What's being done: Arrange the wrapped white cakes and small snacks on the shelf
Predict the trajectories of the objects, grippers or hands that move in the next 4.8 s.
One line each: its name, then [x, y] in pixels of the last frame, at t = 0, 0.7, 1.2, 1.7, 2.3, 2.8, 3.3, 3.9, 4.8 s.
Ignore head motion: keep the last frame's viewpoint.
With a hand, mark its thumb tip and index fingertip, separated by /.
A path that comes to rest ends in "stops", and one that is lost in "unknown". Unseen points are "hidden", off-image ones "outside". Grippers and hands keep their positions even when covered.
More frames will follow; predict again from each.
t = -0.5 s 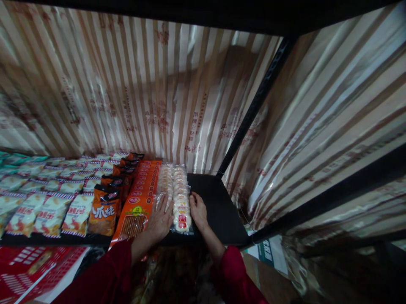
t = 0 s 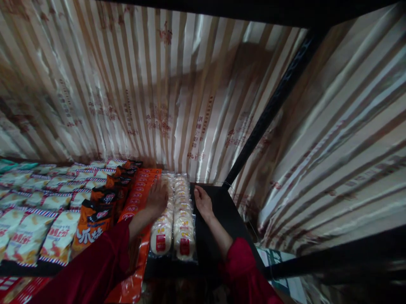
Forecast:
row of wrapped white cakes: [164, 213] [166, 206] stops
left hand: [165, 194]/[166, 185] [159, 169]/[161, 172] [162, 175]/[166, 176] [162, 173]/[166, 174] [161, 172]/[162, 173] [161, 171]/[162, 172] [161, 170]/[161, 172] [163, 174]/[163, 173] [162, 174]/[161, 173]
right hand: [197, 190]/[194, 187] [179, 172]/[176, 171] [177, 173]/[175, 172] [174, 172]/[172, 174] [174, 171]/[172, 173] [172, 172]/[173, 176] [172, 175]/[172, 177] [174, 173]/[173, 174] [174, 180]/[175, 181]

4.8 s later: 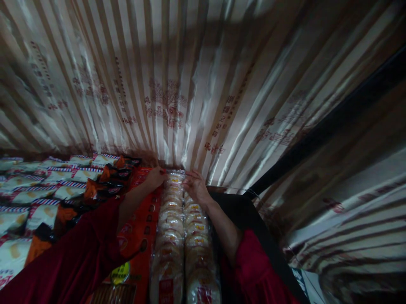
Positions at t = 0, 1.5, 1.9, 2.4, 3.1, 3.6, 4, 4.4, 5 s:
left hand: [166, 176]/[164, 174] [166, 182]/[167, 184] [166, 182]/[167, 184] [166, 182]/[166, 187] [164, 189]/[164, 191] stops
right hand: [182, 185]/[183, 186] [182, 191]/[182, 189] [182, 190]/[181, 192] [185, 188]/[183, 189] [187, 194]/[184, 193] [185, 201]/[185, 199] stops

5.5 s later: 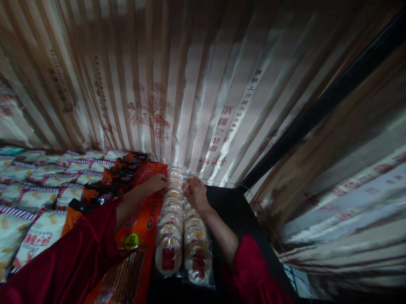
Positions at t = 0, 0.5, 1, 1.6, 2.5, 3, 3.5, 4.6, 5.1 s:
left hand: [168, 185]/[168, 188] [168, 188]/[167, 190] [165, 186]/[166, 189] [165, 187]/[163, 191] [163, 194]/[164, 195] [164, 192]/[164, 193] [166, 200]/[162, 201] [165, 195]/[162, 199] [164, 209]/[162, 210]
right hand: [186, 189]/[184, 189] [188, 189]/[185, 189] [186, 190]/[186, 188] [187, 188]/[185, 188] [186, 190]/[183, 189] [184, 193]/[184, 194] [185, 192]/[184, 193] [183, 196]/[183, 198] [184, 196]/[184, 198]

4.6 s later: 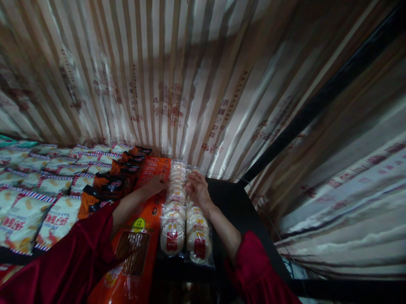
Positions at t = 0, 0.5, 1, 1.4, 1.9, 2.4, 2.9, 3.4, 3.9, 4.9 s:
left hand: [169, 186]/[166, 189] [167, 198]/[166, 199] [167, 194]/[166, 195] [168, 192]/[167, 195] [168, 193]/[163, 196] [165, 210]/[162, 209] [168, 202]/[165, 205] [168, 200]/[166, 203] [164, 219]/[159, 217] [167, 208]/[168, 210]
right hand: [186, 187]/[186, 189] [186, 188]/[186, 189] [185, 188]/[185, 187] [184, 194]/[186, 192] [181, 197]/[182, 193] [182, 196]/[182, 193] [182, 195]/[182, 194] [183, 203]/[184, 203] [183, 202]/[184, 203] [179, 221]/[180, 219]

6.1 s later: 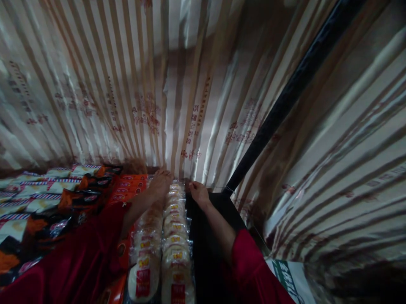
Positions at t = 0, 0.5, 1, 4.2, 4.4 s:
right hand: [190, 184]/[187, 187] [185, 185]/[184, 187] [185, 183]/[184, 186] [181, 188]/[184, 193] [183, 189]/[185, 193]

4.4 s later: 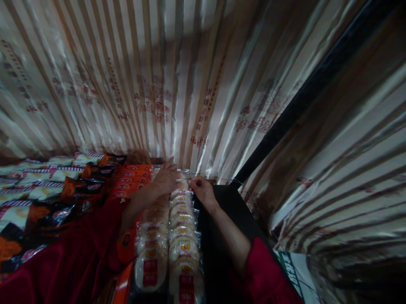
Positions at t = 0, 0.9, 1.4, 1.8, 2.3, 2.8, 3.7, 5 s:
left hand: [180, 184]/[180, 181] [180, 182]/[179, 182] [181, 192]/[181, 180] [181, 191]/[180, 183] [180, 191]/[179, 183] [182, 190]/[181, 182] [180, 197]/[180, 183] [181, 206]/[181, 185]
right hand: [189, 180]/[192, 184] [187, 190]/[193, 194] [189, 188]/[192, 193] [189, 200]/[192, 205] [187, 199]/[190, 201] [188, 195]/[190, 199] [190, 210]/[194, 213] [191, 212]/[197, 219]

